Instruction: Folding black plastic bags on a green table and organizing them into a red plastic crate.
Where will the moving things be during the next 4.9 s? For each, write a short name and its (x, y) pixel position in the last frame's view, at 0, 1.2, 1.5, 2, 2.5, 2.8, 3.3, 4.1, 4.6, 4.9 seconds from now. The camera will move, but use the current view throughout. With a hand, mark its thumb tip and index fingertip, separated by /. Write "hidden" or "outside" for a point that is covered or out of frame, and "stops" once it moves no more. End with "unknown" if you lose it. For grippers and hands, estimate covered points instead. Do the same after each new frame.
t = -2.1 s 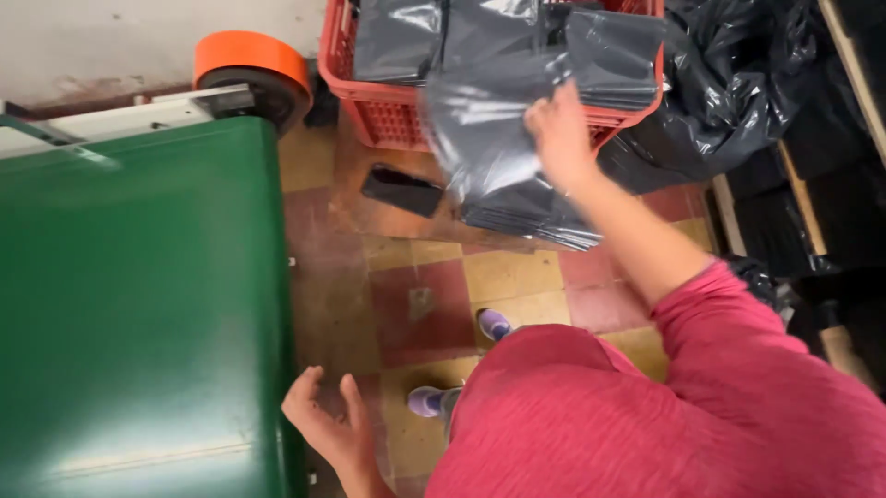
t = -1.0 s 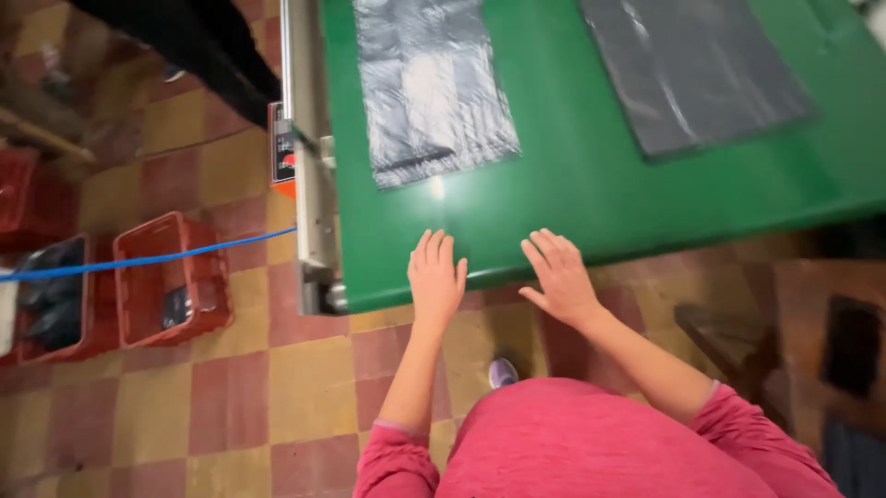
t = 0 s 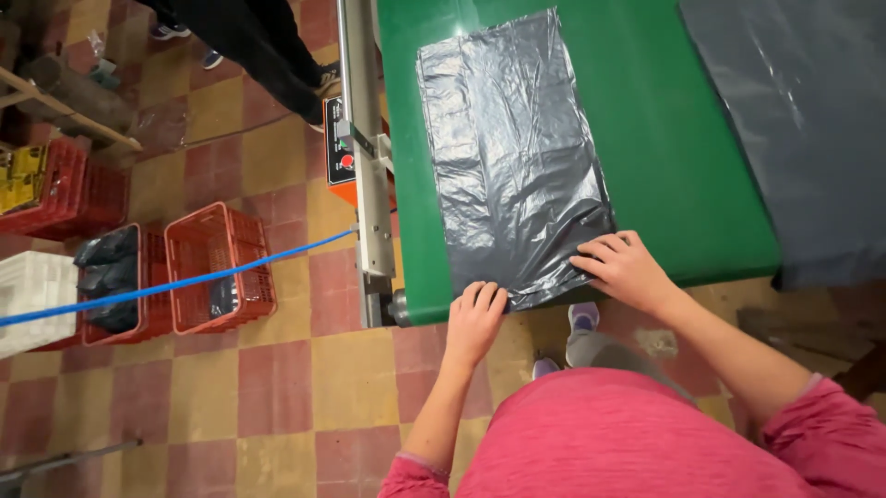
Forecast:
glossy black plastic bag: (515, 163) (522, 175) (497, 163) (537, 142) (563, 175) (564, 180) (520, 194) (475, 198) stops
matte black plastic bag: (810, 125) (810, 125) (810, 125) (810, 125) (810, 125) (810, 125) (810, 125) (668, 127) (655, 129) (643, 123)
left hand: (498, 309)/(501, 289) (456, 144)/(435, 135) (395, 138)/(456, 138) (487, 176)/(460, 145) (532, 225)/(522, 223) (519, 144)/(526, 178) (623, 234)/(626, 190) (638, 83)/(629, 89) (629, 30)/(600, 16) (588, 56)/(624, 61)
right hand: (592, 280)/(576, 259) (534, 105)/(532, 88) (542, 111)/(534, 91) (595, 159)/(591, 148) (547, 237)/(536, 207) (588, 210)/(584, 215) (686, 308)/(676, 296) (836, 56)/(866, 9) outside (759, 10)/outside

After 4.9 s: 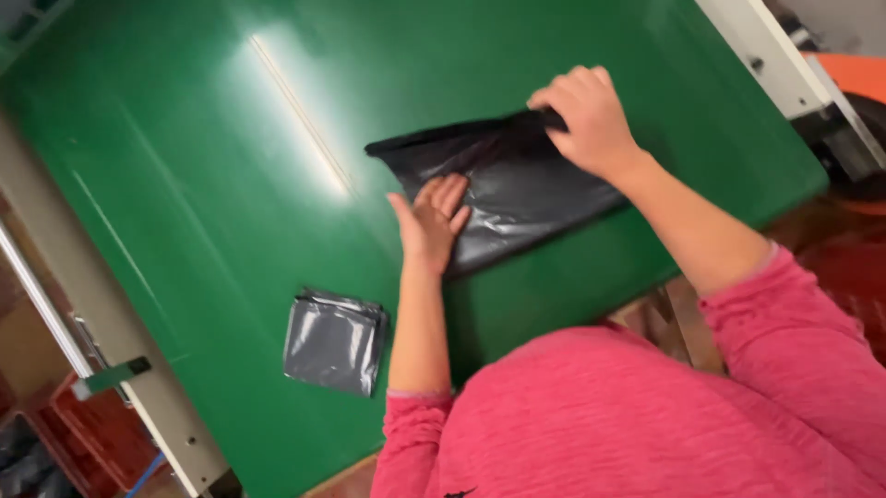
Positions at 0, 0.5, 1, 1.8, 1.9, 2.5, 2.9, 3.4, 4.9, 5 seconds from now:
glossy black plastic bag: (335, 342) (335, 342) (335, 342) (335, 342) (335, 342) (362, 322) (354, 326) (458, 327) hidden hidden
matte black plastic bag: (501, 187) (529, 245) (540, 275) (518, 329) (427, 401) (255, 402) (237, 419) (506, 404) hidden hidden
left hand: (401, 192)/(445, 177) (482, 281)/(455, 246) (497, 310)/(492, 303) (519, 259)/(512, 251) (475, 308)/(465, 299) (339, 298)/(300, 284) (336, 304)/(320, 293) (415, 342)/(397, 323) (289, 390)/(276, 386) (254, 359)/(238, 352)
right hand: (549, 131)/(541, 114) (579, 234)/(567, 215) (524, 315)/(506, 285) (585, 261)/(593, 245) (528, 279)/(533, 245) (372, 316)/(389, 281) (360, 311)/(346, 260) (501, 334)/(515, 317) unknown

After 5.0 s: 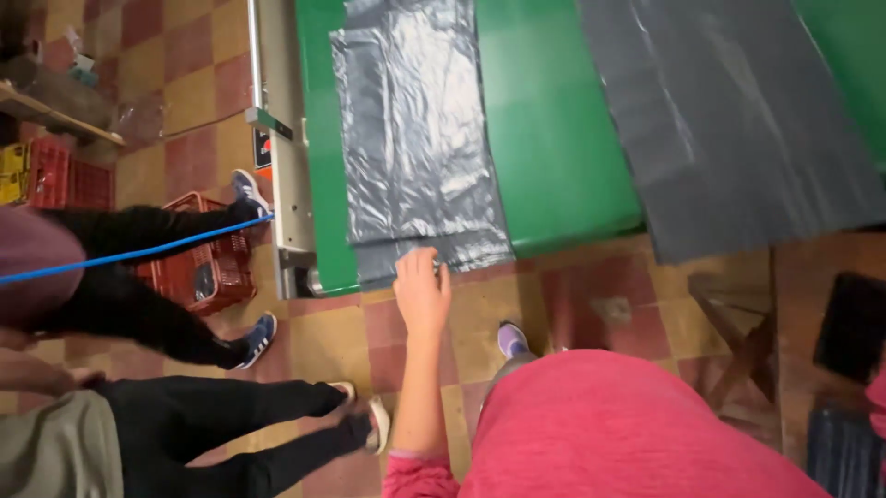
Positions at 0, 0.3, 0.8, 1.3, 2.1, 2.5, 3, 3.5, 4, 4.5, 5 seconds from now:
glossy black plastic bag: (419, 138) (395, 92) (401, 95) (418, 109) (416, 153) (472, 156) (436, 160) (433, 165) (465, 170) (458, 181) (428, 191)
matte black plastic bag: (734, 118) (734, 118) (734, 118) (734, 118) (734, 118) (734, 118) (734, 118) (734, 118) (734, 118) (734, 118) (680, 142)
left hand: (445, 268)/(435, 255) (387, 216)/(379, 193) (414, 239)/(413, 226) (405, 245)/(407, 215) (334, 101)/(331, 100) (391, 117)/(369, 104) (328, 140)/(396, 141) (389, 224)/(371, 186) (408, 151)/(421, 182) (452, 181)/(421, 164) (685, 251)/(716, 236)

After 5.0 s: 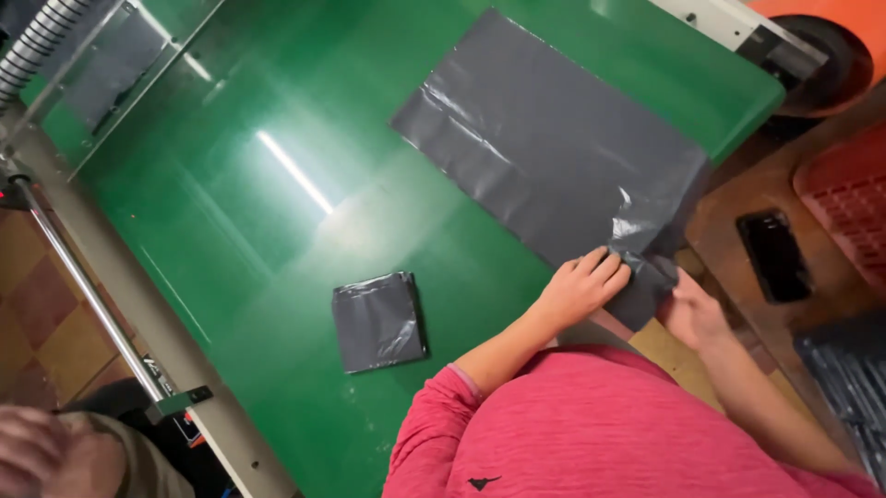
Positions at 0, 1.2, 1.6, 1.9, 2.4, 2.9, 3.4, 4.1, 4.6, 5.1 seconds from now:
glossy black plastic bag: (378, 322) (378, 322) (378, 322) (378, 322) (378, 322) (378, 322) (428, 302) (806, 220) hidden hidden
matte black plastic bag: (561, 166) (520, 175) (511, 171) (548, 168) (587, 188) (545, 205) (428, 290) (810, 215) hidden hidden
left hand: (609, 280)/(625, 259) (465, 186)/(443, 182) (401, 213)/(426, 198) (519, 247)/(509, 230) (534, 174)/(530, 192) (494, 260)/(482, 250) (416, 287)/(379, 297) (620, 266)/(613, 242) (536, 311)/(526, 293) (602, 333)/(585, 321)
right hand: (672, 283)/(654, 255) (514, 98)/(508, 81) (589, 171)/(574, 162) (561, 226)/(538, 203) (615, 213)/(601, 209) (548, 221)/(540, 197) (448, 288)/(454, 263) (882, 237)/outside unknown

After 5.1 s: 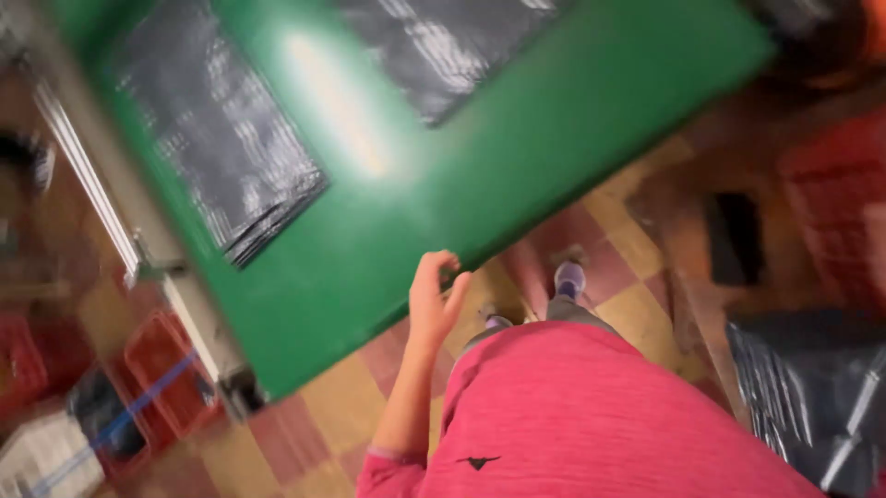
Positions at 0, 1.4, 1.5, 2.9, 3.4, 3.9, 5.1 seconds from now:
glossy black plastic bag: (219, 127) (300, 255) (303, 260) (310, 220) (307, 231) (349, 221) (281, 256)
matte black plastic bag: (450, 44) (450, 44) (450, 44) (450, 44) (450, 44) (450, 44) (428, 152)
left hand: (463, 276)/(448, 261) (362, 354)/(351, 336) (353, 363)/(350, 348) (234, 244)/(291, 221) (324, 290)/(310, 275) (329, 199)/(336, 224) (406, 239)/(417, 218)

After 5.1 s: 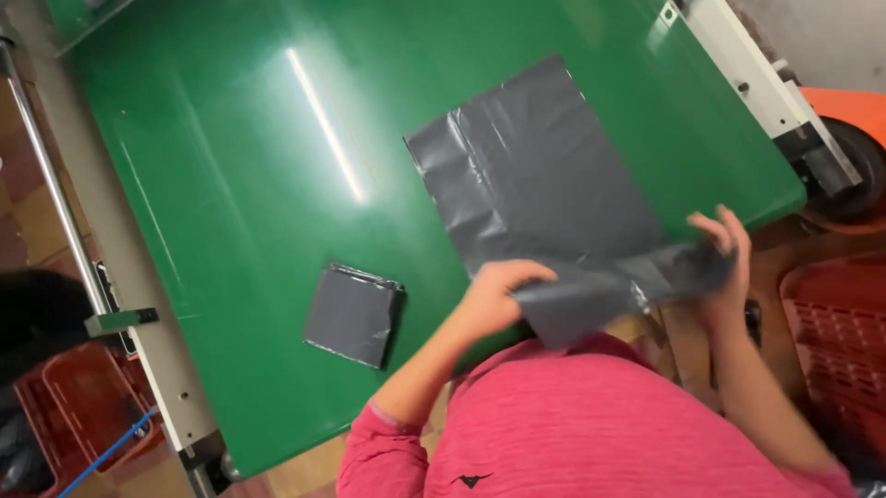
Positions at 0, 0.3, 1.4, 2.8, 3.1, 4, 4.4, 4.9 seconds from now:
glossy black plastic bag: (354, 314) (354, 314) (354, 314) (354, 314) (354, 314) (503, 224) (729, 278) hidden
matte black plastic bag: (554, 208) (565, 169) (581, 179) (643, 178) (521, 212) (536, 217) (797, 285) hidden
left hand: (531, 294)/(549, 274) (475, 166)/(467, 161) (450, 187)/(483, 179) (604, 170)/(593, 161) (484, 231)/(468, 210) (513, 201)/(503, 180) (627, 260)/(625, 230) (583, 274)/(584, 251)
right hand: (703, 247)/(722, 217) (615, 106)/(640, 61) (644, 185)/(640, 179) (643, 213)/(650, 194) (547, 223)/(559, 183) (520, 218)/(544, 161) (775, 311)/(800, 311) outside

